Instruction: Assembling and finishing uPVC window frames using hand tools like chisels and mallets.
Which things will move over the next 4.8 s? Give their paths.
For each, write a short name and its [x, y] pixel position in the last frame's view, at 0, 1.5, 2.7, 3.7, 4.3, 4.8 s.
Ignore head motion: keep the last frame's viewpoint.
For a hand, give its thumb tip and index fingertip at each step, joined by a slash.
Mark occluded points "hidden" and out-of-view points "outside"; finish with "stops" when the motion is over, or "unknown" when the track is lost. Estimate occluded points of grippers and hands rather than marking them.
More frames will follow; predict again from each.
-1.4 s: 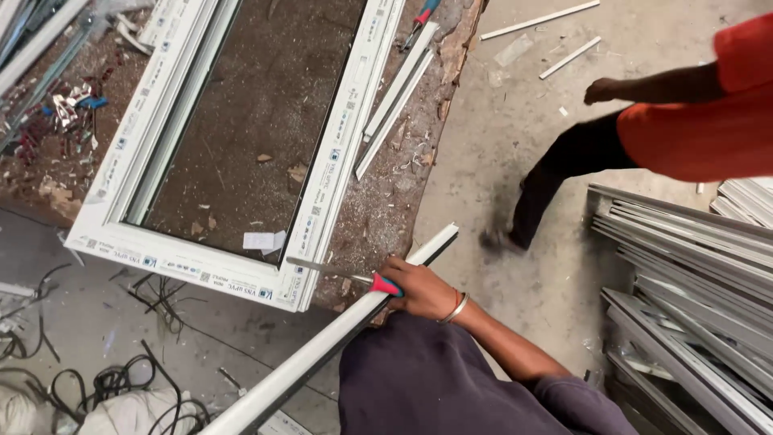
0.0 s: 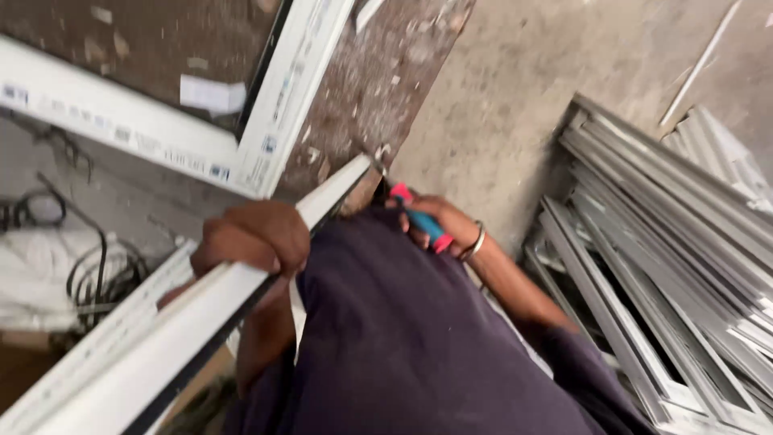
chisel with blue and pink handle: [403, 197] [404, 218] [352, 197] [358, 197] [407, 201] [387, 184]
long white glazing bead with black gasket: [223, 290] [266, 217] [238, 196] [259, 196] [256, 184] [272, 148]
left hand: [177, 289]/[267, 265] [242, 203]/[264, 239] [202, 218]/[213, 226] [229, 220]/[245, 237] [213, 192]/[235, 225] [220, 162]/[234, 191]
right hand: [406, 218]/[390, 220] [414, 212]/[413, 245] [350, 196]/[345, 235] [356, 199]/[357, 233] [425, 196]/[426, 223] [395, 180]/[398, 206]

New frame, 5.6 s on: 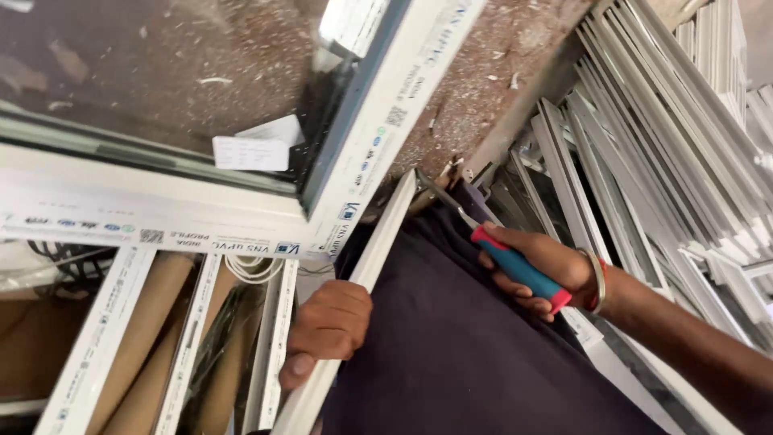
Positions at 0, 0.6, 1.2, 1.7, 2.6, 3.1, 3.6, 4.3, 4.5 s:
chisel with blue and pink handle: [482, 234] [495, 234] [416, 248] [437, 254] [449, 204] [427, 164] [414, 171] [401, 174] [406, 171]
long white glazing bead with black gasket: [348, 302] [347, 302] [373, 347] outside hidden hidden hidden hidden hidden
left hand: [306, 367]/[328, 354] [317, 358]/[324, 352] [369, 396]/[369, 371] outside/[211, 382] outside outside unknown
right hand: [498, 219]/[495, 265] [502, 220]/[520, 261] [414, 235]/[402, 276] [443, 242]/[432, 272] [433, 211]/[422, 218] [414, 160]/[406, 169] [395, 162]/[389, 169] [384, 162]/[376, 172] [389, 161]/[381, 171]

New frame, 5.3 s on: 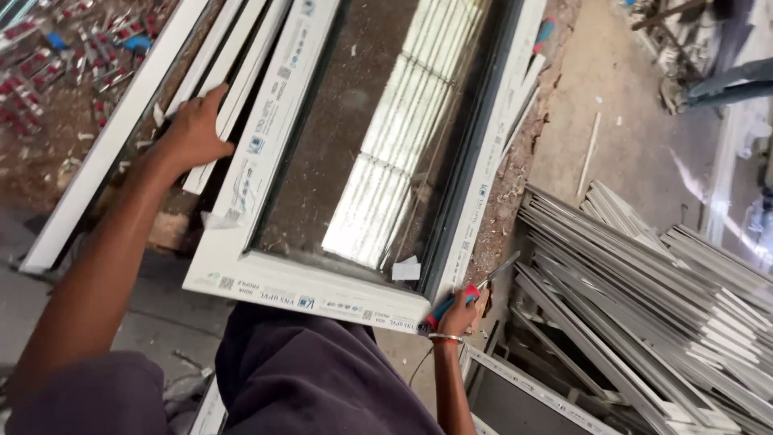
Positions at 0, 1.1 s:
chisel with blue and pink handle: [471, 294] [452, 285]
long white glazing bead with black gasket: [239, 91] [201, 160]
left hand: [230, 149]/[220, 85] [132, 316]/[128, 326]
right hand: [462, 291]/[454, 297] [444, 287]/[449, 281]

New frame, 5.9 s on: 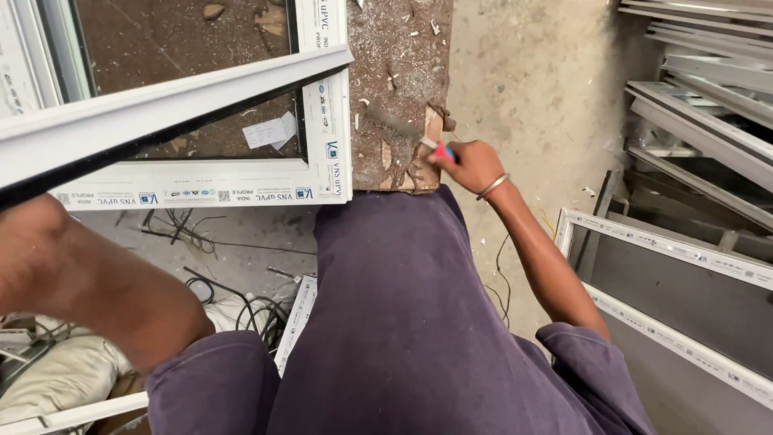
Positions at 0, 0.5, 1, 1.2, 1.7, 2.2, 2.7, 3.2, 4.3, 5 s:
chisel with blue and pink handle: [440, 150] [442, 164] [480, 148] [463, 173] [443, 173] [437, 196] [436, 185] [415, 159] hidden [408, 162]
long white glazing bead with black gasket: hidden [151, 145] [223, 185] [244, 182] [186, 190] [202, 192] [202, 160] [189, 143] outside [72, 173]
right hand: [440, 146]/[455, 152] [436, 175]/[457, 171] [476, 151]/[470, 164] [464, 178]/[455, 182] [457, 178]/[430, 188] [452, 198]/[438, 220] [449, 188]/[439, 210] [421, 161]/[416, 183] unknown

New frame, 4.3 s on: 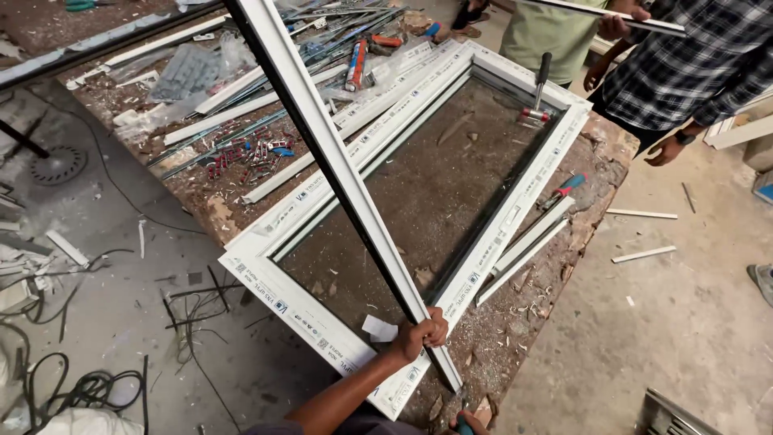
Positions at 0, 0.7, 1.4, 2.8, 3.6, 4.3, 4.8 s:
chisel with blue and pink handle: hidden [461, 434] [429, 430] outside outside outside [388, 292]
long white glazing bead with black gasket: [332, 163] [298, 265] [258, 136] [290, 121] stops
left hand: [433, 324]/[423, 330] [303, 249]/[299, 245] [265, 206]/[261, 200] [251, 215]/[256, 194] [252, 229]/[261, 225] [245, 232]/[245, 214] [245, 197]/[252, 195]

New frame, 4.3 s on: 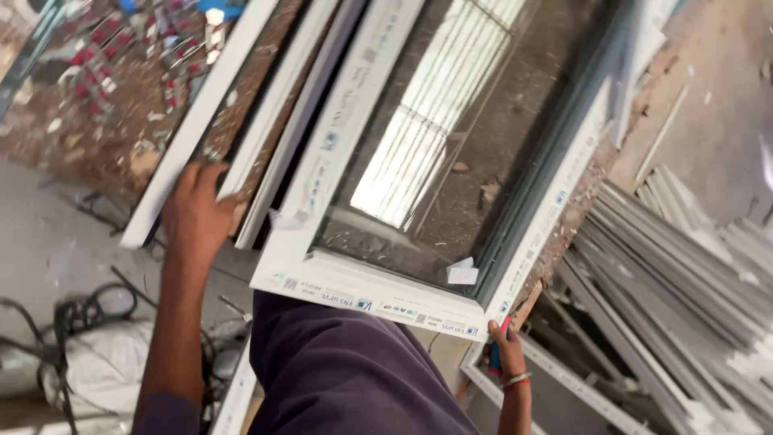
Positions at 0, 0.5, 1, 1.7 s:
chisel with blue and pink handle: [505, 325] [469, 240] [162, 141] [201, 97]
white glazing bead strip: [628, 73] [628, 73] [543, 152] [516, 167]
left hand: [237, 194]/[222, 165] [234, 168]/[239, 157] [139, 106]/[118, 87] [185, 102]/[168, 71]
right hand: [493, 321]/[491, 324] [452, 253]/[456, 245] [491, 199]/[528, 188] [469, 240]/[480, 250]

